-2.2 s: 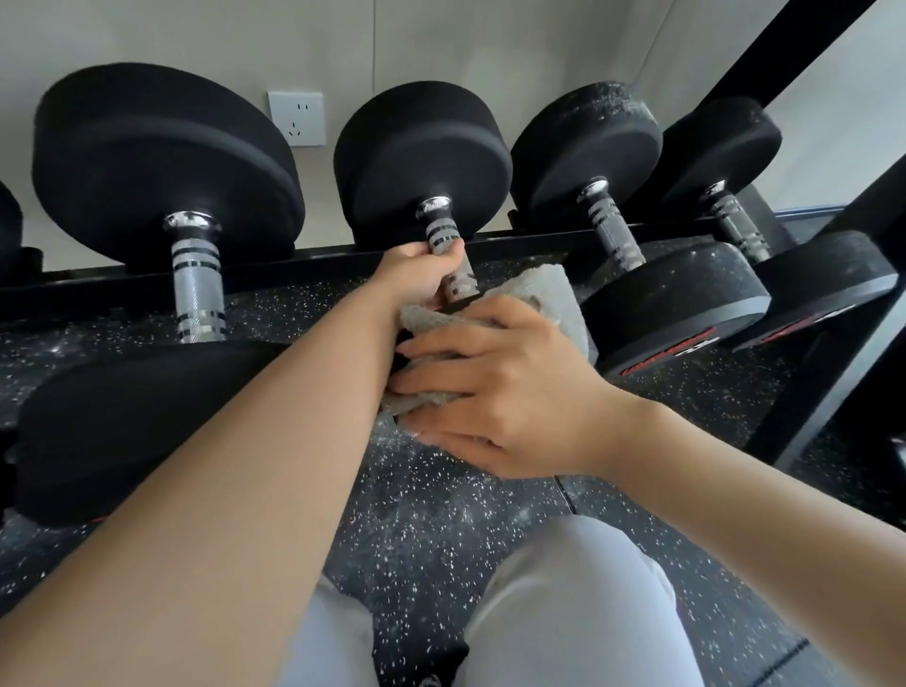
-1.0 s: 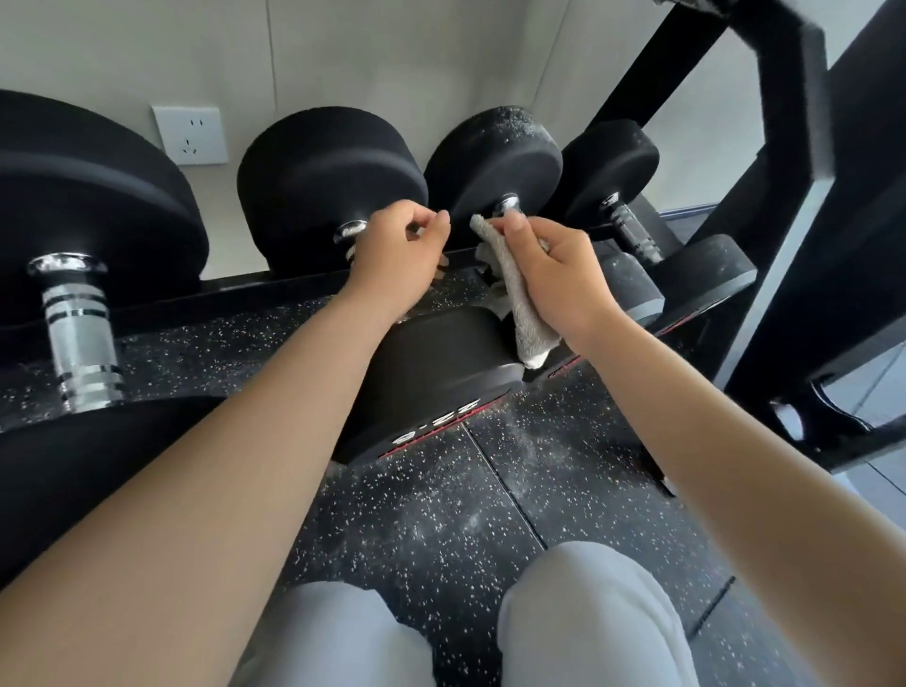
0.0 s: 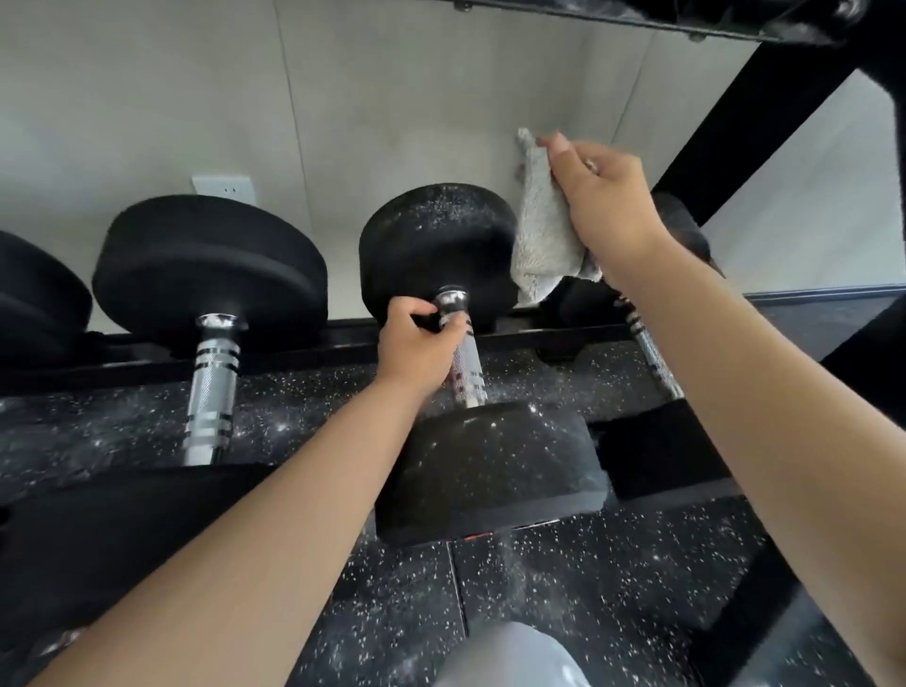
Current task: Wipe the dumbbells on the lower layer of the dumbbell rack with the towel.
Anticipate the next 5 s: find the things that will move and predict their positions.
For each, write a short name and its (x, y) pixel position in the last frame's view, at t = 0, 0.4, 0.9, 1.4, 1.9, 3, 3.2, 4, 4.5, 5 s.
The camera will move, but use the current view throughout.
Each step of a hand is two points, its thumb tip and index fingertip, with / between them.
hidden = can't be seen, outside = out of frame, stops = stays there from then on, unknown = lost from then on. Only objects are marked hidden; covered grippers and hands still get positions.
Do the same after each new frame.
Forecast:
gray towel: (545, 227) (462, 249) (492, 259) (508, 260) (512, 255) (493, 273) (491, 244) (417, 200) (383, 247) (455, 243)
left hand: (463, 312)/(436, 309) (489, 327)/(437, 314) (493, 352)/(456, 318) (493, 353)/(460, 316) (492, 350)/(466, 324) (491, 348)/(473, 324) (491, 349)/(470, 323) (493, 346)/(464, 320) (492, 345)/(483, 337) (491, 347)/(484, 341)
right hand: (555, 134)/(548, 183) (417, 163)/(422, 198) (436, 169)/(434, 196) (463, 165)/(447, 188) (472, 162)/(447, 182) (410, 195)/(391, 185) (398, 196)/(382, 193) (382, 194)/(377, 184) (366, 233)/(376, 239) (341, 230)/(358, 240)

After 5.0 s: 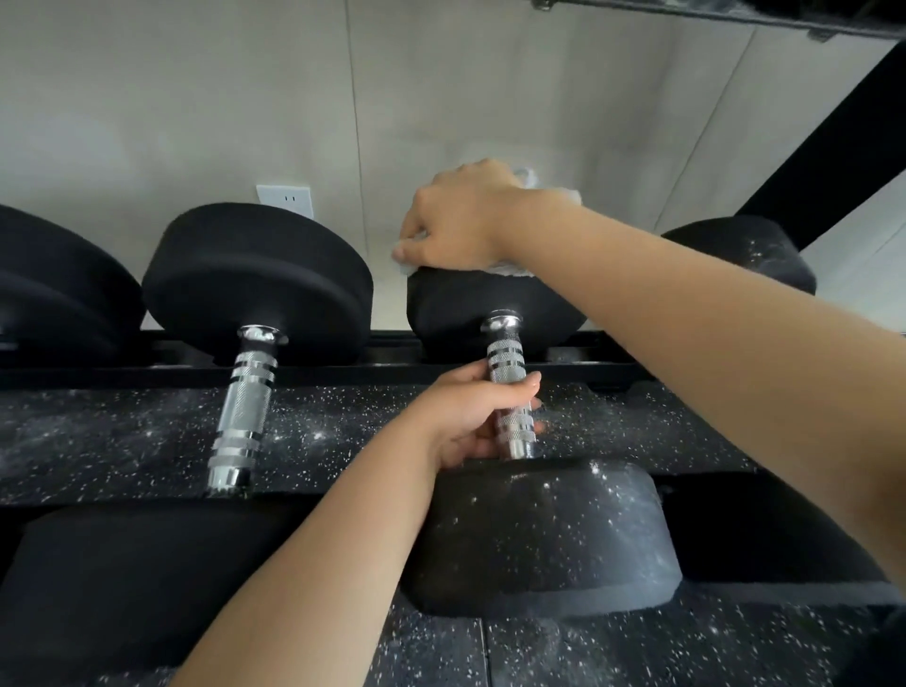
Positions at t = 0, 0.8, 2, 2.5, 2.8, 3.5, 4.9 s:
gray towel: (512, 265) (547, 263) (534, 380) (544, 407) (589, 475) (588, 523) (652, 502)
left hand: (545, 383)/(537, 375) (547, 381)/(540, 375) (467, 318)/(483, 332) (488, 345)/(492, 357) (520, 396)/(520, 374) (527, 403)/(531, 382) (528, 396)/(529, 380)
right hand: (391, 245)/(409, 256) (476, 181)/(473, 214) (484, 331)/(477, 319) (498, 380)/(491, 373) (551, 379)/(541, 393) (570, 464)/(569, 432) (689, 444)/(678, 440)

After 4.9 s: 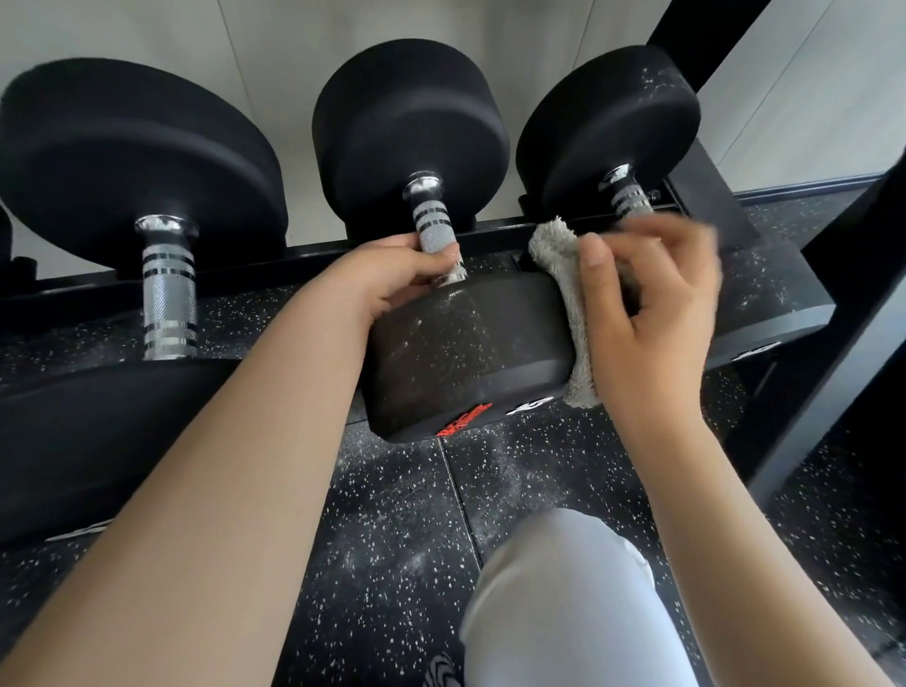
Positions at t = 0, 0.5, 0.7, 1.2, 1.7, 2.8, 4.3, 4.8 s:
gray towel: (571, 305) (577, 334) (529, 260) (483, 266) (457, 282) (394, 303) (563, 272) (622, 203)
left hand: (458, 253)/(457, 243) (460, 252)/(458, 244) (460, 252)/(458, 243) (459, 257)/(466, 247) (441, 257)/(452, 245) (440, 249)/(449, 247) (445, 223)/(427, 241) (557, 173)/(550, 187)
right hand: (594, 240)/(588, 250) (585, 274)/(548, 260) (555, 289)/(541, 235) (500, 252)/(472, 246) (418, 289)/(440, 246) (390, 348)/(381, 346) (540, 216)/(519, 197) (606, 150)/(633, 122)

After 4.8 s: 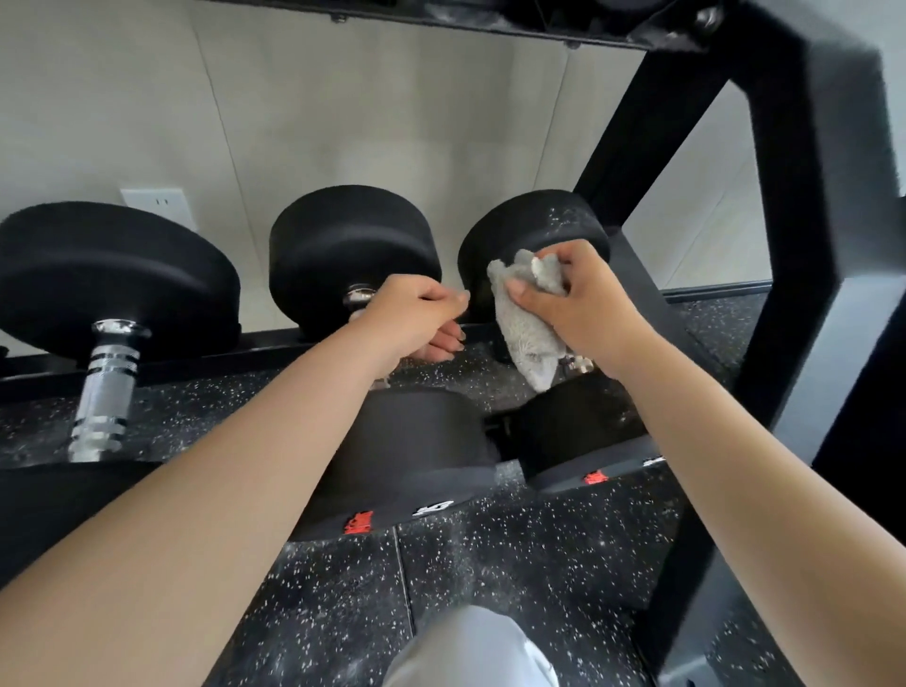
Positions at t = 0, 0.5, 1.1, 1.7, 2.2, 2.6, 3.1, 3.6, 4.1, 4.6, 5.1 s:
gray towel: (528, 320) (613, 315) (583, 326) (626, 357) (552, 216) (585, 214) (534, 202) (545, 204) (562, 200) (565, 198) (597, 228)
left hand: (470, 293)/(466, 304) (559, 323)/(558, 328) (548, 318)/(549, 315) (557, 313)/(550, 320) (600, 340)/(570, 338) (595, 341)/(574, 339) (592, 342)/(573, 337) (591, 338)/(568, 335) (593, 341)/(576, 343) stops
right hand: (507, 278)/(537, 254) (587, 280)/(616, 269) (554, 303)/(577, 298) (641, 346)/(612, 357) (536, 175)/(530, 176) (568, 177)/(551, 173) (518, 197)/(510, 189) (524, 204)/(515, 192) (543, 195)/(537, 179) (544, 191)/(535, 178) (581, 189)/(571, 181)

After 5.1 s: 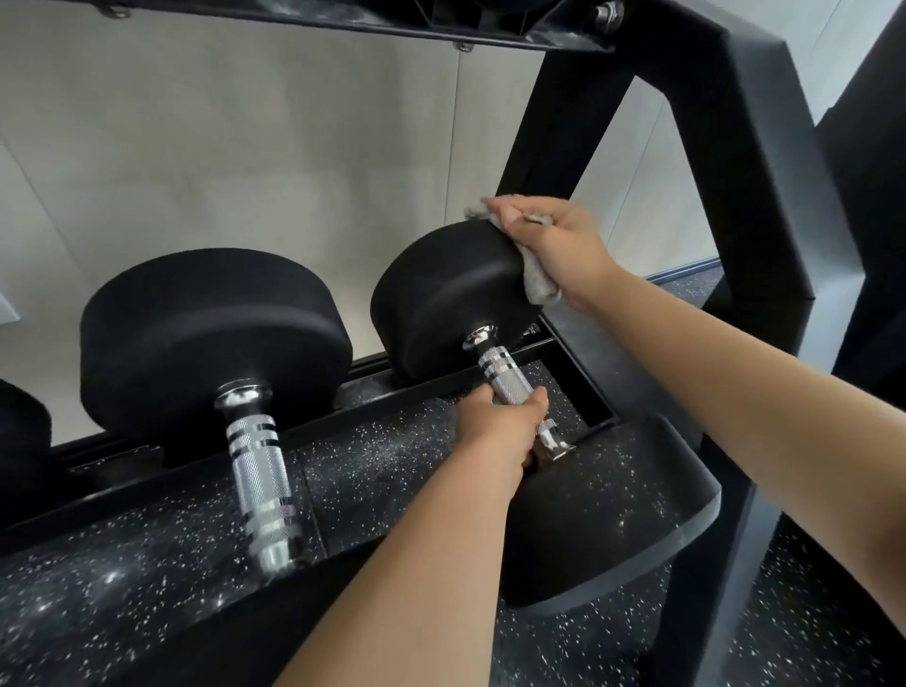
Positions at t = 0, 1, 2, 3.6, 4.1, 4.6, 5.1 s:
gray towel: (527, 258) (462, 250) (681, 443) (601, 464) (610, 436) (609, 489) (596, 343)
left hand: (547, 390)/(535, 398) (554, 391)/(533, 392) (564, 418)/(543, 396) (540, 425)/(544, 426) (535, 431)/(537, 433) (545, 398)/(520, 427) (544, 318)/(568, 345)
right hand: (501, 216)/(488, 208) (453, 262)/(421, 254) (622, 395)/(597, 408) (564, 514)/(529, 487) (590, 462)/(551, 448) (540, 545)/(511, 534) (606, 254)/(573, 245)

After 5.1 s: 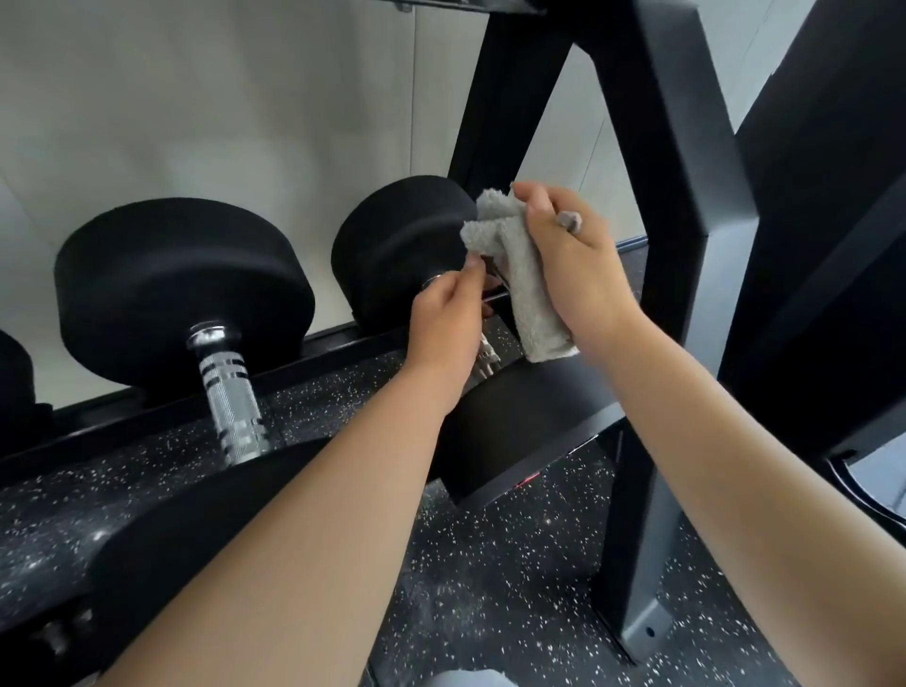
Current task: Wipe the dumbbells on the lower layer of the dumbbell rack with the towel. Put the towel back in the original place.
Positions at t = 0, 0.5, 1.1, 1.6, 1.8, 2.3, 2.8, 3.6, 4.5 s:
gray towel: (524, 276) (482, 279) (468, 282) (455, 287) (460, 293) (471, 290) (435, 242) hidden hidden
left hand: (482, 258)/(503, 282) (447, 237)/(471, 252) (408, 214)/(436, 243) (433, 215)/(423, 263) (430, 238)/(428, 282) (435, 238)/(436, 279) (400, 204)/(405, 222) unknown
right hand: (527, 195)/(502, 190) (525, 209)/(499, 216) (456, 234)/(449, 255) (457, 226)/(429, 248) (455, 238)/(435, 262) (471, 232)/(459, 260) (440, 182)/(450, 230) unknown

